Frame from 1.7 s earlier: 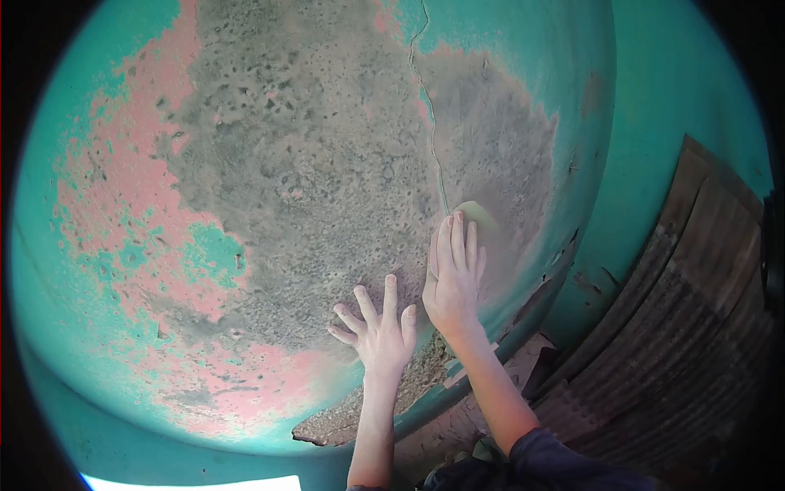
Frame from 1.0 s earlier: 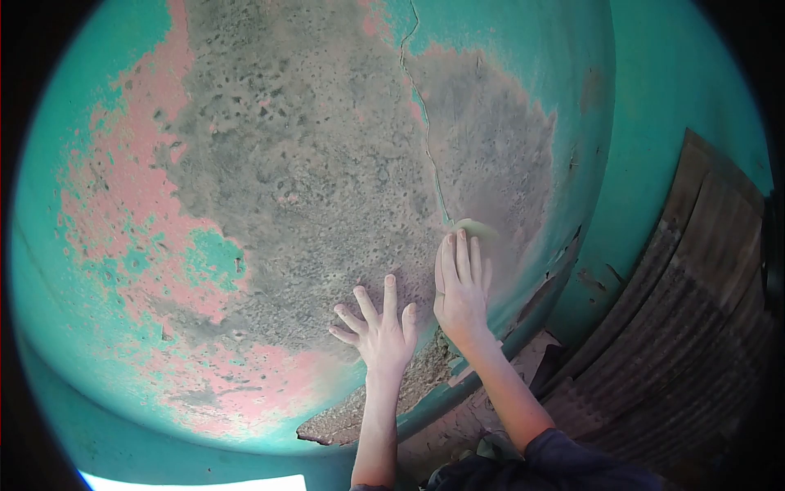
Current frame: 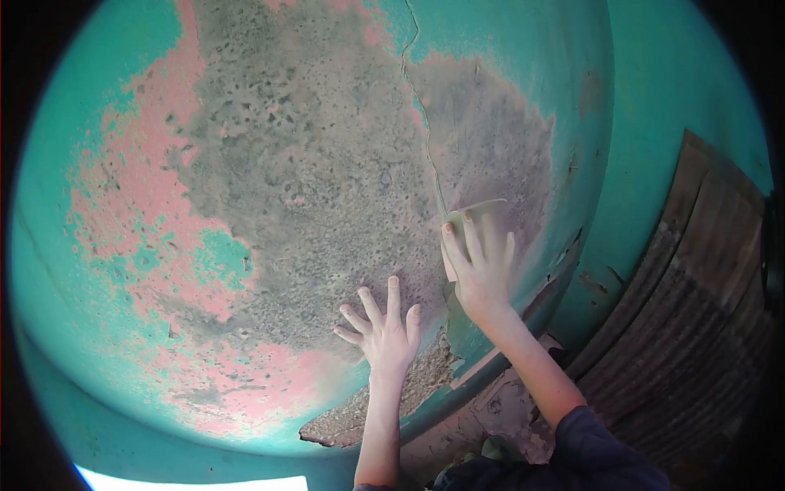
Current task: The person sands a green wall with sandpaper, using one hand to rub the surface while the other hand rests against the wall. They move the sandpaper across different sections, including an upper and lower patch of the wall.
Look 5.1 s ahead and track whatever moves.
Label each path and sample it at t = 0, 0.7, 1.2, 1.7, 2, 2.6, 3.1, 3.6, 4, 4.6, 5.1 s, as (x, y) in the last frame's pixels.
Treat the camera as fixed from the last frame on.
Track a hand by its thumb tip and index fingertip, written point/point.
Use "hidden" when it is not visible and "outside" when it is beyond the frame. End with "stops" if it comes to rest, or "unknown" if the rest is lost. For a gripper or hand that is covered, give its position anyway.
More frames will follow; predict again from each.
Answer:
green sandpaper sheet: (475, 233) (478, 221) (471, 218) (469, 205) (468, 198) (466, 180) (461, 186) (462, 150) (463, 102) (462, 125) (463, 137)
right hand: (462, 262)/(447, 228) (470, 251)/(451, 221) (457, 248)/(444, 210) (460, 240)/(442, 197) (462, 237)/(442, 193) (454, 223)/(437, 178) (441, 233)/(430, 183) (433, 195)/(430, 147) (428, 155)/(420, 104) (438, 172)/(428, 126) (434, 186)/(427, 134)

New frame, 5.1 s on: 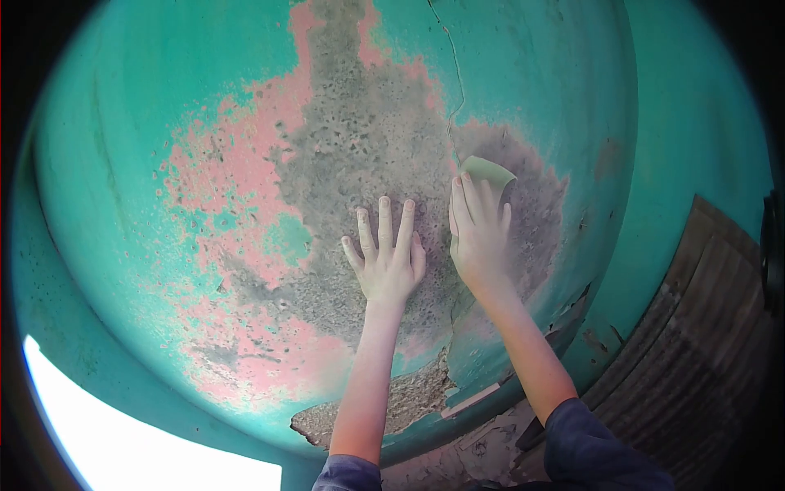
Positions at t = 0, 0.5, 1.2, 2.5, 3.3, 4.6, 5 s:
green sandpaper sheet: (485, 187) (485, 167) (489, 167) (481, 187) (482, 202) (439, 140) (431, 168)
right hand: (458, 220)/(459, 180) (457, 201)/(454, 161) (466, 200)/(468, 165) (468, 219)/(460, 183) (470, 233)/(458, 200) (429, 182)/(413, 141) (415, 212)/(402, 172)

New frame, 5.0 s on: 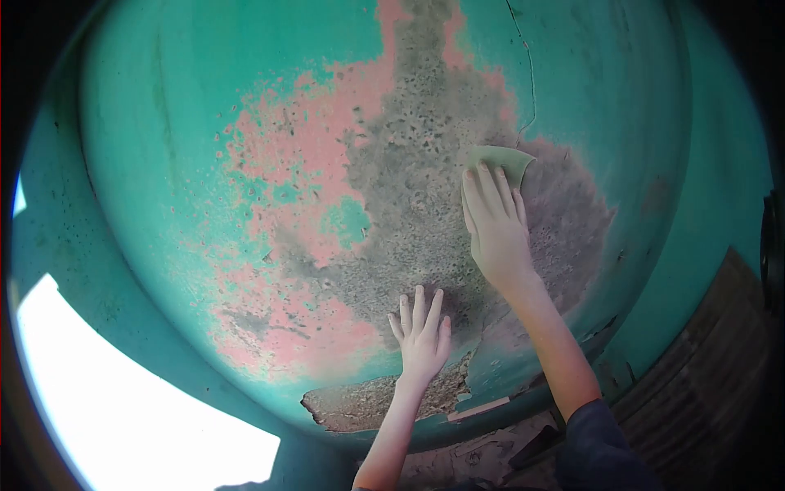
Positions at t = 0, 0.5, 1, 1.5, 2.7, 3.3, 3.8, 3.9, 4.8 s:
green sandpaper sheet: (497, 178) (347, 287) (333, 286) (300, 278) (331, 351) (267, 345) (264, 346) (299, 348) (302, 337)
left hand: (443, 321)/(436, 293) (388, 340)/(354, 293) (367, 304)/(332, 274) (337, 295)/(303, 260) (357, 345)/(325, 338) (292, 340)/(265, 330) (289, 342)/(263, 335) (323, 346)/(297, 334) (335, 336)/(308, 319)
right hand: (474, 218)/(469, 177) (383, 323)/(361, 307) (414, 281)/(394, 262) (389, 277)/(372, 259) (369, 304)/(354, 287) (366, 312)/(347, 302) (366, 311)/(349, 303) (367, 311)/(349, 302) (398, 291)/(386, 269)

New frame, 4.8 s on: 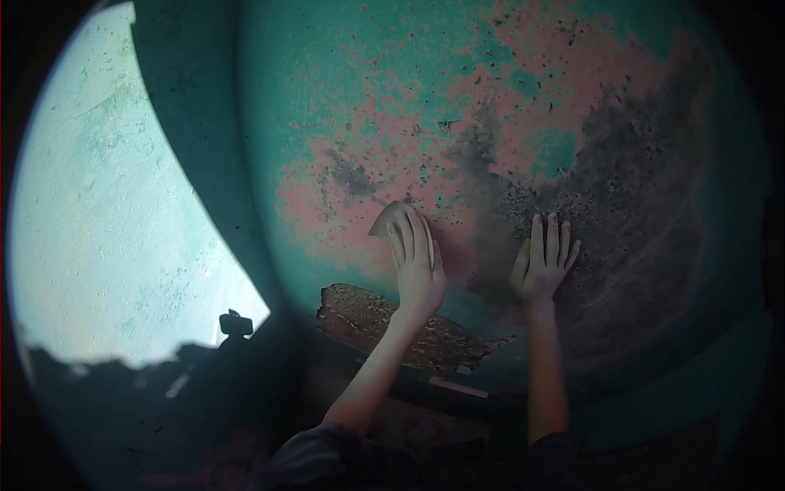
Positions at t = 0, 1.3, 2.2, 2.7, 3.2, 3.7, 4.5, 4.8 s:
green sandpaper sheet: (402, 228) (383, 231) (398, 240) (441, 247) (444, 230) (486, 250) (557, 248) (592, 226)
left hand: (439, 248)/(422, 214) (408, 258)/(394, 217) (424, 260)/(411, 224) (469, 269)/(454, 232) (476, 259)/(466, 221) (501, 288)/(505, 245) (528, 249)/(518, 234) (555, 249)/(552, 221)

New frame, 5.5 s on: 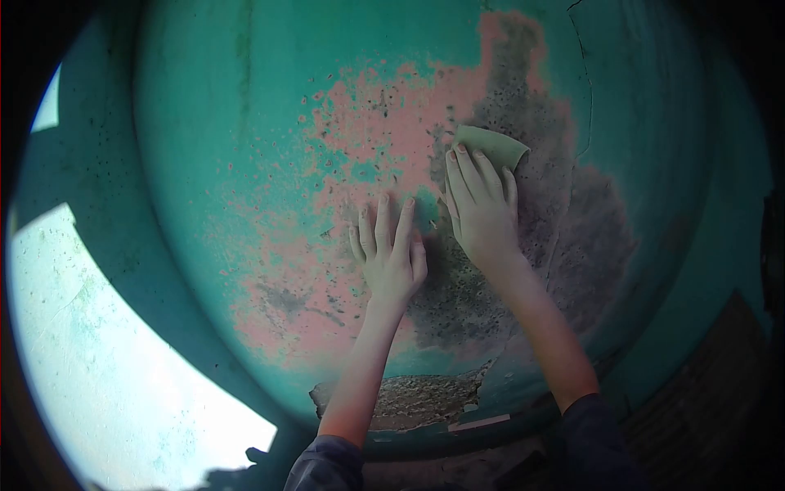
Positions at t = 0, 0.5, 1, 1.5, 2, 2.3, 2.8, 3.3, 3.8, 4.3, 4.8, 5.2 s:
green sandpaper sheet: (488, 162) (475, 129) (490, 152) (493, 143) (491, 151) (487, 150) (481, 138) (486, 151) (477, 130) (482, 141) stops
right hand: (447, 197)/(451, 158) (440, 169)/(441, 127) (464, 189)/(459, 143) (465, 178)/(462, 141) (471, 186)/(463, 149) (465, 185)/(457, 148) (463, 178)/(452, 137) (473, 188)/(460, 151) (469, 174)/(451, 136) (474, 184)/(456, 148) stops

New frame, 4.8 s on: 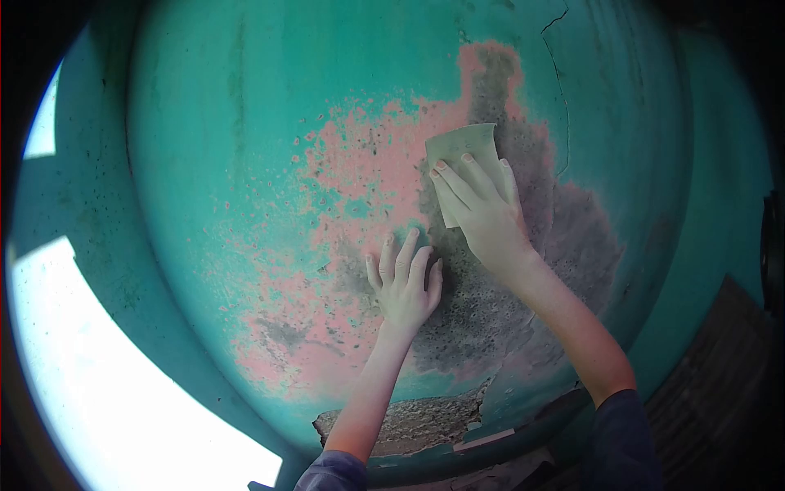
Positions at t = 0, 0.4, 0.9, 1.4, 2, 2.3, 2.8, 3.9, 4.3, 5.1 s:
green sandpaper sheet: (464, 168) (464, 173) (472, 169) (507, 204) (486, 148) (481, 153) (484, 136) (502, 130) (500, 136) (494, 129)
right hand: (459, 210)/(441, 176) (456, 215)/(442, 180) (463, 209)/(447, 172) (496, 236)/(483, 201) (479, 188)/(462, 150) (471, 187)/(456, 150) (476, 179)/(462, 138) (497, 166)/(481, 125) (495, 174)/(477, 132) (491, 166)/(469, 126)

